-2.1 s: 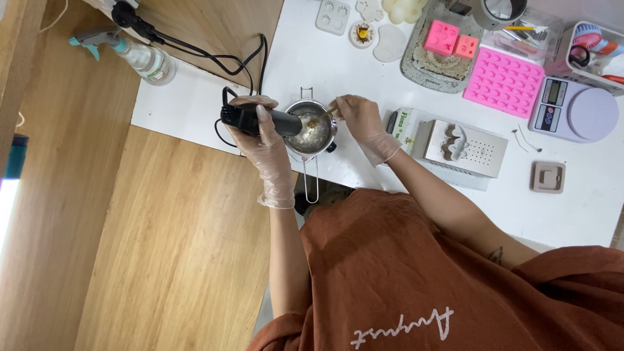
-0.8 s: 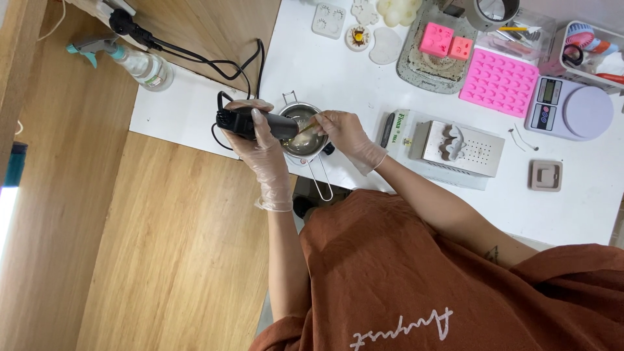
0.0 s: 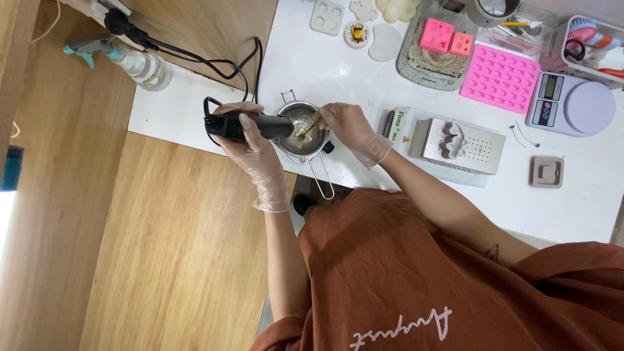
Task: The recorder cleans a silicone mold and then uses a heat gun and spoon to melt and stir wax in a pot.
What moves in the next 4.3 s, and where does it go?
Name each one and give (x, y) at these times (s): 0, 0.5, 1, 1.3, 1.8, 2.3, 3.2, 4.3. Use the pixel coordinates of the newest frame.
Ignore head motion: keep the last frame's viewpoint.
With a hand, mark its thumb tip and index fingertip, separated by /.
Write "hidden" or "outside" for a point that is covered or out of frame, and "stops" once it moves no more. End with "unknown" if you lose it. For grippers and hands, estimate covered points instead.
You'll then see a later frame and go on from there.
black heat gun with red nozzle: (252, 126) (248, 124) (247, 125) (248, 125) (250, 126) (248, 127) (254, 132) (238, 214)
left hand: (244, 110)/(237, 108) (237, 114)/(230, 107) (235, 114)/(230, 108) (235, 114)/(228, 108) (237, 115)/(230, 108) (236, 115)/(229, 109) (246, 118)/(238, 111) (272, 189)/(249, 185)

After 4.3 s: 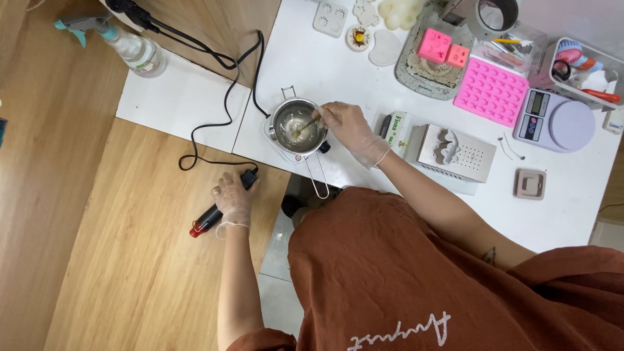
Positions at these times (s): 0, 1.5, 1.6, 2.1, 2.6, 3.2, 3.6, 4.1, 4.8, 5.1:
black heat gun with red nozzle: (222, 205) (222, 220) stops
steel melting pot with wire handle: (298, 127) (298, 127) (298, 127) (298, 127) (298, 127) (302, 152) (304, 153) (300, 145) (296, 136) (300, 128)
small gold spoon: (311, 122) (308, 132) (307, 133) (302, 132) (310, 134) (312, 149) (321, 145) (307, 141) (301, 129) (307, 130)
left hand: (260, 180)/(237, 175) (320, 157)/(326, 150) (318, 156)/(328, 153) (321, 156)/(325, 163) (293, 192)/(328, 189) (317, 198)/(317, 199) (316, 198)/(315, 200) (311, 190)/(310, 193) (303, 183)/(306, 185) (301, 173)/(308, 176)
right hand: (321, 108)/(318, 111) (327, 118)/(319, 122) (327, 118)/(319, 122) (320, 121)/(314, 124) (313, 119)/(313, 128) (321, 131)/(319, 137) (324, 133)/(324, 142) (315, 125)/(313, 133) (310, 114)/(308, 123) (315, 112)/(313, 121)

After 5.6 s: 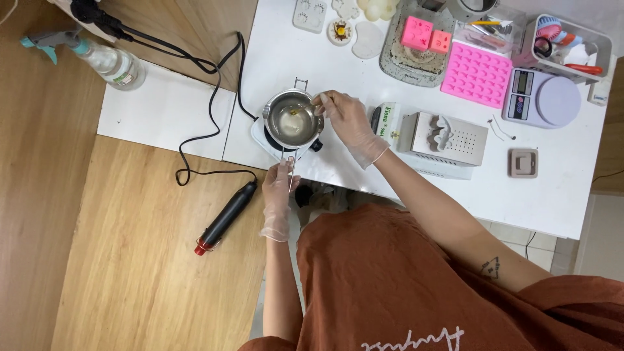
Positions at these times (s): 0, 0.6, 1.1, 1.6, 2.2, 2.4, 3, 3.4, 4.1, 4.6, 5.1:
steel melting pot with wire handle: (293, 119) (290, 125) (299, 122) (339, 109) (371, 122) (374, 124) (376, 130) stops
small gold spoon: (309, 104) (312, 107) (313, 106) (376, 98) (412, 108) (412, 113) (420, 111) stops
left hand: (283, 162)/(290, 164) (269, 152)/(296, 159) (298, 155)/(297, 170) (330, 151)/(322, 164) (381, 163)/(375, 176) (387, 165)/(380, 178) (389, 171)/(382, 180) stops
right hand: (323, 96)/(316, 102) (322, 100)/(314, 106) (321, 97)/(315, 104) (411, 89)/(394, 95) (442, 95)/(424, 103) (438, 99)/(420, 108) (448, 98)/(431, 106) stops

